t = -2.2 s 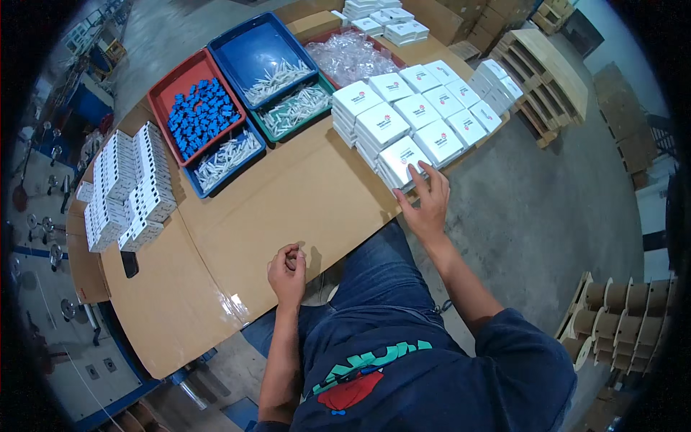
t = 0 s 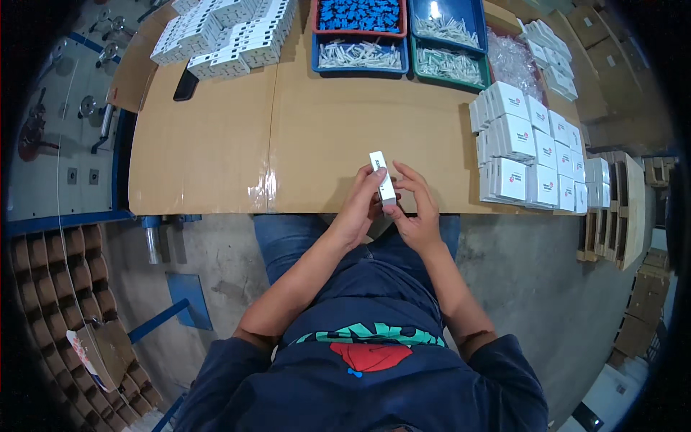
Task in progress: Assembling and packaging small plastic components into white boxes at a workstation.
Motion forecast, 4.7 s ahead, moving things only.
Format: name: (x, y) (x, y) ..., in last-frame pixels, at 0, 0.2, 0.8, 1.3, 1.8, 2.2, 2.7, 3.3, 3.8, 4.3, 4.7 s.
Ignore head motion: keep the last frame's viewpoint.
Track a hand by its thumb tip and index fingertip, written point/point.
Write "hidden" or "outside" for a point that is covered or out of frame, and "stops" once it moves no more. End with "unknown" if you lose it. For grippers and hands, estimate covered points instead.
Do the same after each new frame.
white square plastic box with logo: (383, 179) (380, 180) (369, 197) (370, 195) (373, 196) (377, 201) (379, 201) (371, 195) (370, 197) (371, 196) (374, 193)
left hand: (373, 168)/(385, 167) (372, 166)/(388, 170) (347, 167)/(376, 176) (358, 173)/(382, 183) (363, 183)/(374, 174) (365, 189)/(375, 175) (369, 190)/(378, 176) (358, 183)/(376, 176) (345, 187)/(348, 159) (357, 179)/(376, 179) (364, 182)/(381, 176)
right hand: (381, 207)/(395, 178) (377, 207)/(388, 164) (360, 222)/(368, 167) (356, 219)/(364, 169) (363, 230)/(366, 170) (370, 234)/(367, 173) (381, 230)/(372, 174) (383, 217)/(367, 167) (363, 214)/(362, 169) (358, 222)/(359, 175) (367, 215)/(362, 175)

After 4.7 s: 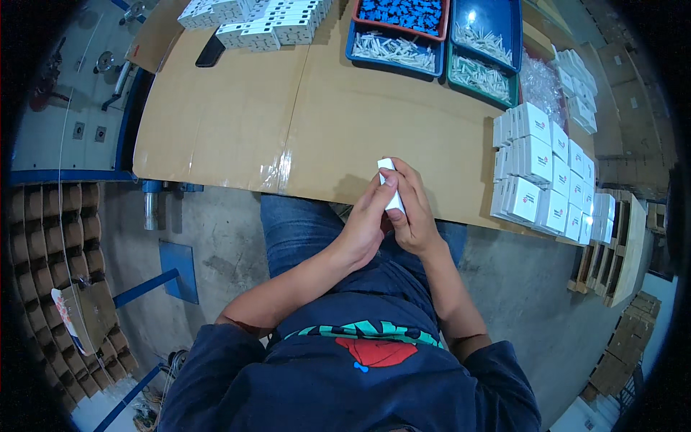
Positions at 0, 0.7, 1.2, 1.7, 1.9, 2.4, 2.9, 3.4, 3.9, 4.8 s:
white square plastic box with logo: (392, 189) (395, 189) (395, 190) (393, 188) (382, 189) (386, 196) (384, 194) (376, 190) (371, 190) (365, 187)
right hand: (386, 211)/(385, 169) (397, 216)/(389, 171) (400, 213)/(391, 173) (385, 223)/(396, 159) (377, 226)/(391, 165) (391, 206)/(389, 168) (388, 205)/(386, 166) (381, 206)/(383, 166) (376, 208)/(374, 176) (373, 207)/(375, 177)

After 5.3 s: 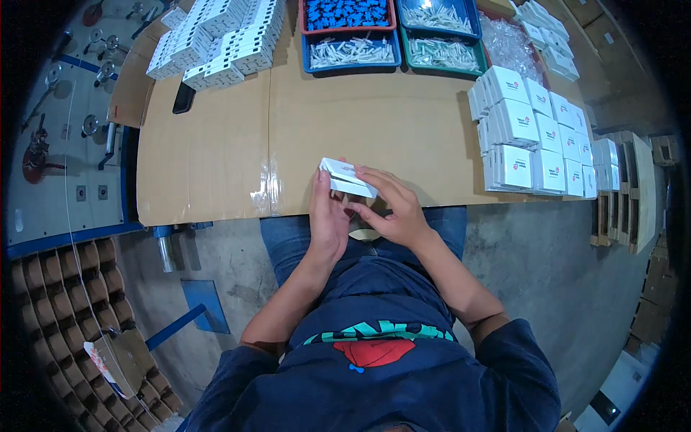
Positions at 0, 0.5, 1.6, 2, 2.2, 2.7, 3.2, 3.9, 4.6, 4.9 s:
white square plastic box with logo: (347, 178) (344, 176) (367, 185) (367, 185) (365, 185) (364, 186) (364, 186) (353, 187) (361, 188) (357, 191)
left hand: (320, 174)/(339, 161) (335, 175)/(325, 155) (389, 218)/(352, 156) (383, 216)/(349, 158) (382, 217)/(349, 161) (381, 218)/(352, 168) (380, 217)/(352, 168) (345, 191)/(346, 152) (326, 168)/(367, 169) (327, 171)/(358, 167)
right hand: (358, 206)/(360, 174) (364, 203)/(367, 175) (369, 193)/(360, 157) (373, 189)/(359, 161) (374, 189)/(359, 164) (375, 188)/(357, 168) (378, 186)/(357, 167) (354, 218)/(358, 161) (369, 205)/(362, 169) (362, 211)/(358, 174)

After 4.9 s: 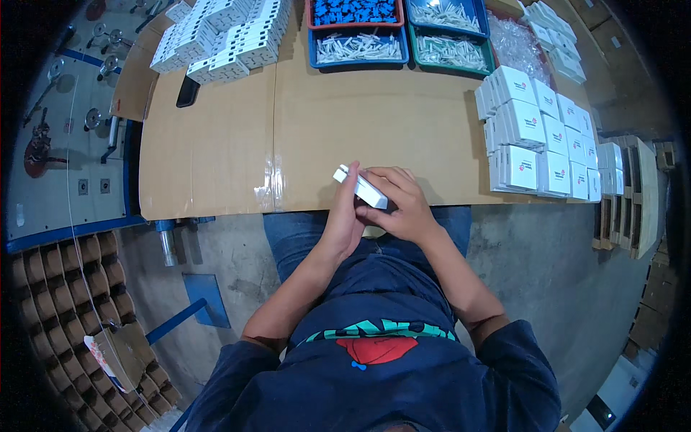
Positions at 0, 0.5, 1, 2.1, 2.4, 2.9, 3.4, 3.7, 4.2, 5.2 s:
white square plastic box with logo: (363, 188) (367, 184) (372, 184) (370, 186) (367, 185) (369, 183) (367, 183) (361, 196) (347, 205) (342, 199)
left hand: (333, 167)/(364, 164) (353, 175)/(380, 172) (361, 178)/(382, 175) (345, 174)/(374, 170) (339, 171)/(371, 167) (349, 172)/(372, 169) (347, 171)/(370, 169) (314, 150)/(344, 164) (288, 159)/(327, 179) (288, 158)/(321, 165)
right hand: (368, 208)/(365, 171) (366, 204)/(362, 164) (372, 205)/(368, 168) (366, 213)/(372, 157) (371, 210)/(368, 158) (365, 209)/(372, 151) (367, 203)/(369, 152) (362, 211)/(361, 170) (350, 223)/(348, 181) (346, 222)/(343, 182)

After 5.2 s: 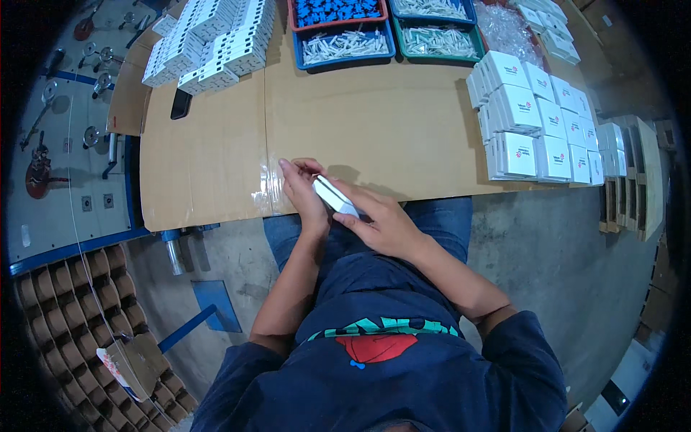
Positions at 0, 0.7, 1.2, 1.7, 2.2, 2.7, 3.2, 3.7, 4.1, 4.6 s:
white square plastic box with logo: (336, 199) (360, 185) (368, 188) (362, 180) (372, 187) (372, 188) (356, 192) (363, 188) (365, 188) (356, 186)
left hand: (280, 162)/(314, 166) (349, 180)/(369, 178) (360, 185)/(372, 175) (378, 213)/(338, 147) (364, 185)/(367, 164) (369, 188)/(374, 169) (322, 170)/(367, 171) (339, 175)/(373, 173) (343, 176)/(375, 171) (349, 181)/(362, 169)
right hand: (340, 222)/(335, 182) (357, 221)/(356, 164) (379, 220)/(363, 167) (369, 204)/(361, 152) (361, 225)/(364, 156) (378, 222)/(364, 164) (358, 229)/(351, 163) (362, 219)/(361, 161) (366, 212)/(363, 161) (377, 206)/(366, 150)

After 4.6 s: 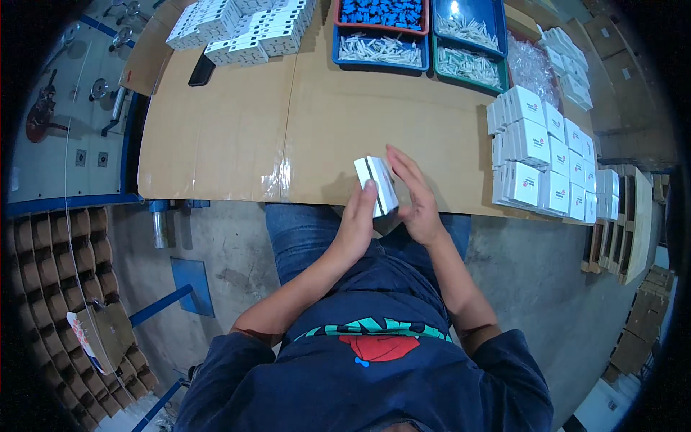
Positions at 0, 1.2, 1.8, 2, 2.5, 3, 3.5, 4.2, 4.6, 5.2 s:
white square plastic box with logo: (377, 186) (366, 189) (369, 194) (370, 193) (364, 185) (346, 208) (341, 201) (364, 196) (371, 178) (380, 184)
left hand: (370, 180)/(380, 172) (373, 198)/(352, 155) (375, 198)/(358, 161) (376, 197)/(359, 160) (335, 161)/(352, 158) (308, 155)/(329, 181) (314, 161)/(328, 180) (342, 170)/(379, 182) (334, 163)/(377, 173) (339, 168)/(345, 162)
right hand: (399, 208)/(393, 153) (370, 206)/(370, 163) (379, 199)/(372, 165) (381, 197)/(373, 165) (364, 211)/(367, 166) (345, 224)/(338, 180) (349, 229)/(346, 180) (369, 225)/(363, 173) (380, 188)/(385, 168) (382, 183)/(390, 160)

